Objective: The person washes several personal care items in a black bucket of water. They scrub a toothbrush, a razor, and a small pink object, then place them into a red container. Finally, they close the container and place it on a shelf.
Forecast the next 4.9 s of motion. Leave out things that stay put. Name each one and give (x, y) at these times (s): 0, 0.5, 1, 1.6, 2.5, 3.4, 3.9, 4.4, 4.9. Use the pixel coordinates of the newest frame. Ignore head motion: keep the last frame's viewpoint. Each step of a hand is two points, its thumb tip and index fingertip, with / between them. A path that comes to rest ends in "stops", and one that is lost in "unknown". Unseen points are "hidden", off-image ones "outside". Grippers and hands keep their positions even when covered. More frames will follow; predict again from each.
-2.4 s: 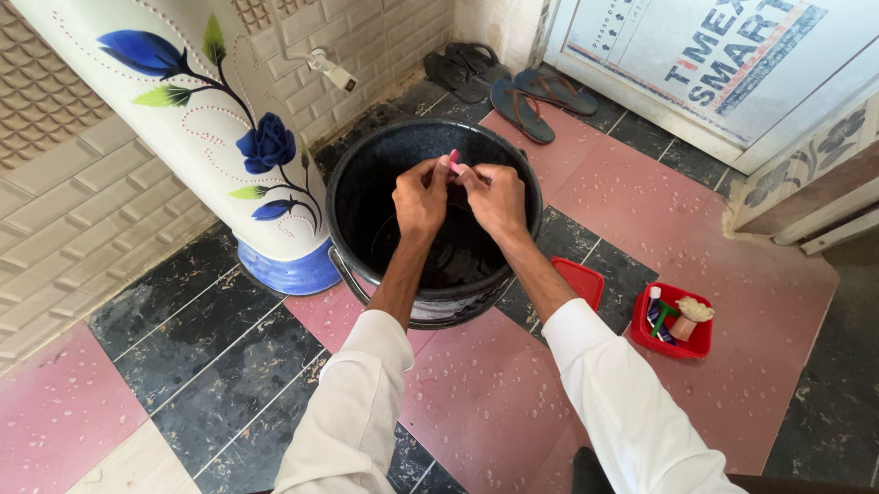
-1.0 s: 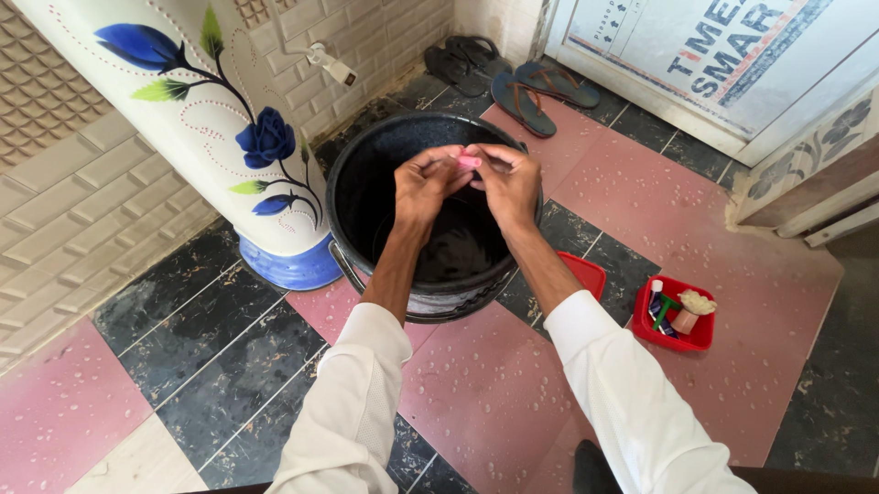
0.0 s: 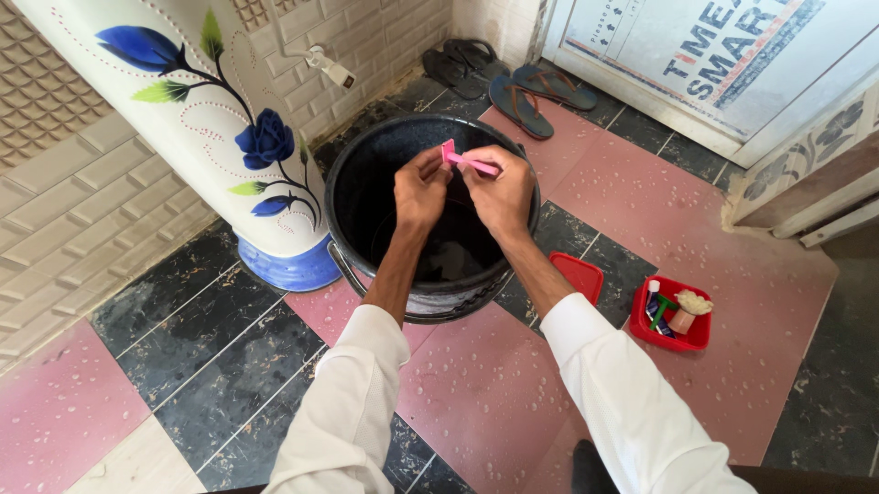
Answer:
pink razor: (464, 161) (561, 160) (679, 269) (676, 289) (672, 317) hidden hidden hidden hidden
red plastic container: (670, 316) (670, 316) (670, 316) (670, 316) (670, 316) (670, 316) (663, 314) (660, 313) (651, 220)
red square lid: (578, 277) (578, 277) (578, 277) (587, 277) (586, 280) (682, 286) (665, 299) (665, 300) (656, 201)
left hand: (449, 160)/(448, 145) (552, 160)/(555, 136) (638, 299)/(653, 248) (597, 314)/(556, 253) (576, 322)/(557, 262) (626, 292)/(621, 289) (633, 312)/(618, 306) (625, 298)/(613, 291) (620, 188)/(613, 201)
right hand: (459, 163)/(463, 156) (561, 171)/(566, 156) (680, 282)/(686, 278) (674, 292)/(681, 291) (593, 314)/(602, 249) (683, 329)/(674, 256) (673, 346)/(661, 271) (678, 301)/(675, 303) (678, 197)/(655, 207)

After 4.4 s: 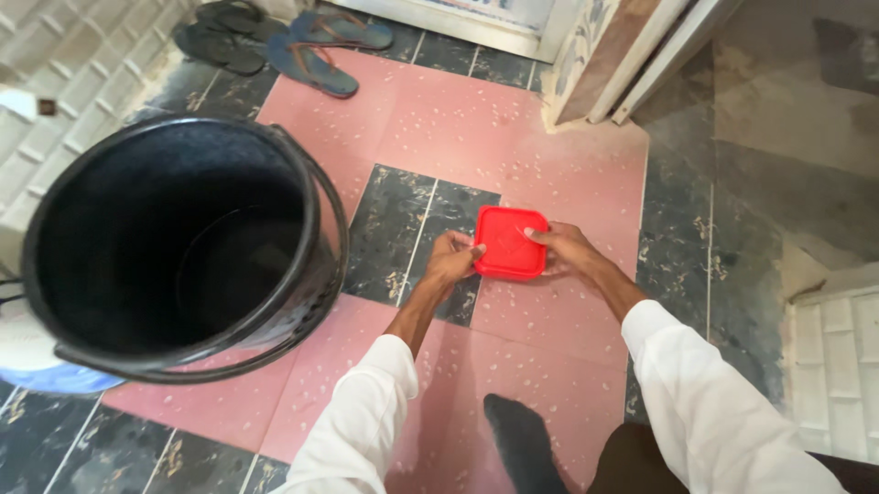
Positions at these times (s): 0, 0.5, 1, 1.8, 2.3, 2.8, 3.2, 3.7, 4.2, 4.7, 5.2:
red plastic container: (511, 254) (446, 181) (255, 93) outside hidden hidden hidden hidden hidden hidden hidden
red square lid: (511, 240) (444, 157) (243, 51) outside hidden hidden hidden hidden hidden hidden hidden
left hand: (483, 246)/(471, 242) (409, 148)/(418, 160) (225, 58)/(271, 90) outside unknown
right hand: (525, 234)/(528, 232) (477, 135)/(466, 149) (312, 26)/(321, 49) outside unknown

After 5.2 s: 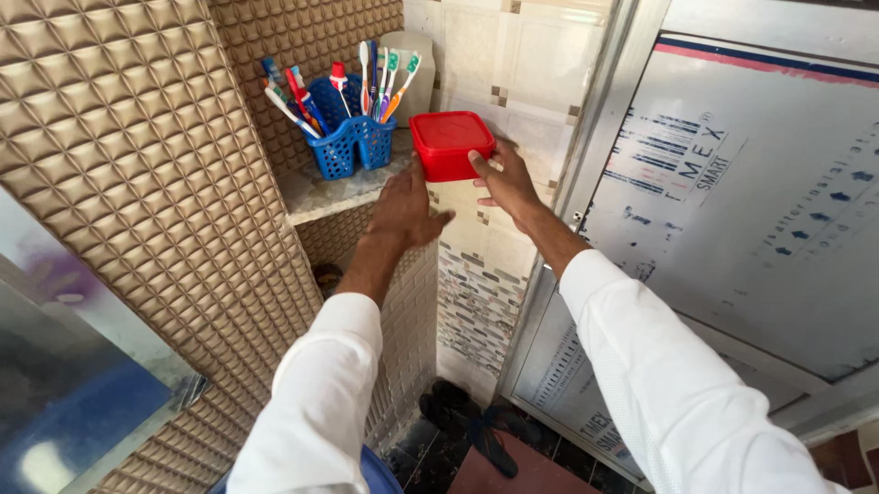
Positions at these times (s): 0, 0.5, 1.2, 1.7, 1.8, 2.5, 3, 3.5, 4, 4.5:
red plastic container: (452, 151) (446, 140) (432, 134) (432, 134) (432, 134) (432, 134) (432, 134) (432, 134) hidden hidden
red square lid: (450, 132) (446, 121) (429, 115) (429, 115) (429, 115) (429, 115) (429, 115) hidden hidden hidden
left hand: (457, 216)/(412, 152) (467, 232)/(418, 159) (460, 238)/(420, 161) (430, 260)/(405, 172) (426, 261)/(403, 173) (399, 226)/(362, 178) (367, 313)/(320, 268) (332, 488)/(259, 421) outside outside
right hand: (476, 151)/(486, 136) (464, 156)/(475, 145) (448, 197)/(451, 148) (443, 201)/(444, 150) (441, 205)/(441, 153) (387, 196)/(400, 151) (371, 292)/(386, 238) (365, 463)/(382, 385) outside outside

